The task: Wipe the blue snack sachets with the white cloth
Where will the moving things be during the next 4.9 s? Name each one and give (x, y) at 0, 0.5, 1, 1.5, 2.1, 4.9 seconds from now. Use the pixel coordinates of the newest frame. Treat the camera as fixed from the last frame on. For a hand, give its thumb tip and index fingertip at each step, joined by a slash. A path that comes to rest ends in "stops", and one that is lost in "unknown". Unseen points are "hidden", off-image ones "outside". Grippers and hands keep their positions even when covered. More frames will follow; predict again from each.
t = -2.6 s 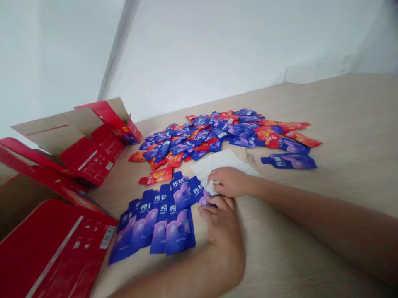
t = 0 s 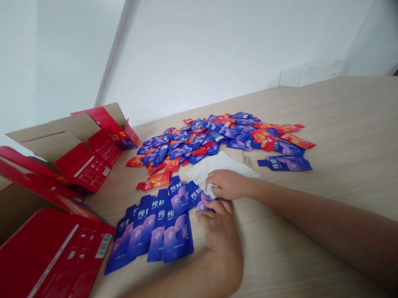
white cloth: (220, 169) (221, 167) (225, 163) (263, 149) (252, 182) (229, 183)
blue snack sachet: (198, 198) (199, 197) (199, 199) (205, 208) (199, 207) (191, 210)
blue snack sachet: (287, 163) (287, 163) (287, 163) (287, 163) (287, 163) (214, 201)
left hand: (216, 214)/(213, 202) (215, 216)/(214, 204) (195, 215)/(200, 209) (195, 215)/(199, 208) (202, 215)/(196, 208) (209, 211)/(202, 200)
right hand: (214, 190)/(210, 192) (213, 185)/(210, 187) (215, 173)/(211, 173) (264, 110)/(257, 115) (235, 154)/(237, 158) (209, 190)/(206, 180)

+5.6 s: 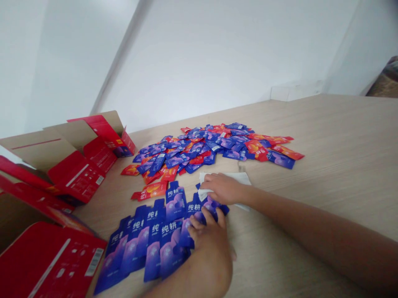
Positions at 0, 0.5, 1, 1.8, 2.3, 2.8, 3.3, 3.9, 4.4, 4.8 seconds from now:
blue snack sachet: (212, 207) (211, 208) (208, 211) (209, 211) (208, 210) (208, 209) (208, 208) (206, 212) stops
left hand: (233, 266)/(218, 211) (231, 261)/(218, 212) (231, 261)/(216, 212) (230, 263)/(215, 212) (231, 265)/(213, 214) (227, 262)/(212, 213) (228, 260)/(211, 213) (228, 261)/(210, 215) (228, 263)/(210, 216) (226, 259)/(209, 216)
right hand: (210, 197)/(202, 192) (211, 201)/(208, 200) (210, 206)/(207, 205) (211, 204)/(207, 201) (209, 203)/(207, 200) (208, 200)/(205, 196) (209, 198)/(204, 193) (208, 207)/(206, 205) stops

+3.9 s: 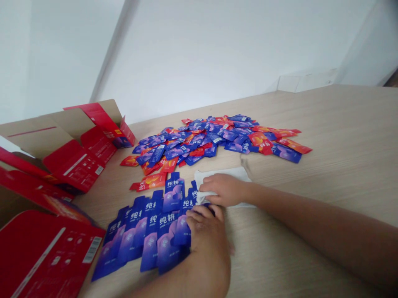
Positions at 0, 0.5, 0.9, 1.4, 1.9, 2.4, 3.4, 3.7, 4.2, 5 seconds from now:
left hand: (226, 253)/(209, 208) (226, 254)/(209, 208) (224, 251)/(208, 208) (226, 250)/(209, 208) (223, 251)/(207, 210) (225, 252)/(207, 210) (221, 249)/(207, 211) (224, 253)/(206, 211) (219, 247)/(205, 212) (224, 247)/(205, 211)
right hand: (207, 200)/(206, 197) (208, 200)/(207, 198) (208, 202)/(208, 199) (209, 201)/(208, 199) (208, 200)/(206, 197) (207, 202)/(207, 199) (207, 202)/(207, 198) (208, 197)/(206, 193) (208, 199)/(206, 195) (206, 194)/(203, 188)

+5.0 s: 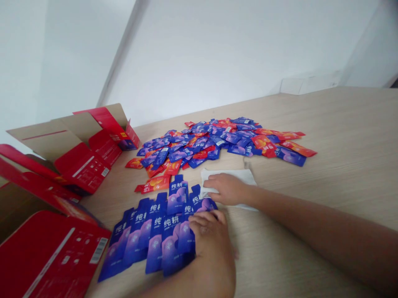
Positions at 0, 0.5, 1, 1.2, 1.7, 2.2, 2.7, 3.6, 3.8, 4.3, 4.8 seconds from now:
right hand: (210, 197)/(206, 191) (210, 196)/(206, 190) (209, 196)/(206, 190) (211, 204)/(208, 201) (211, 201)/(208, 198) stops

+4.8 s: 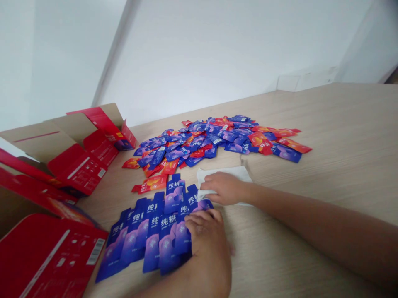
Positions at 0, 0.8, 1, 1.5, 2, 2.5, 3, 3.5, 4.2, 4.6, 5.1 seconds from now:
right hand: (208, 199)/(206, 194) (206, 197)/(205, 193) (208, 204)/(206, 200) (207, 204)/(205, 200) (208, 206)/(205, 201) (207, 207)/(205, 202) (208, 206)/(206, 201) (208, 207)/(206, 202) (207, 199)/(204, 195) stops

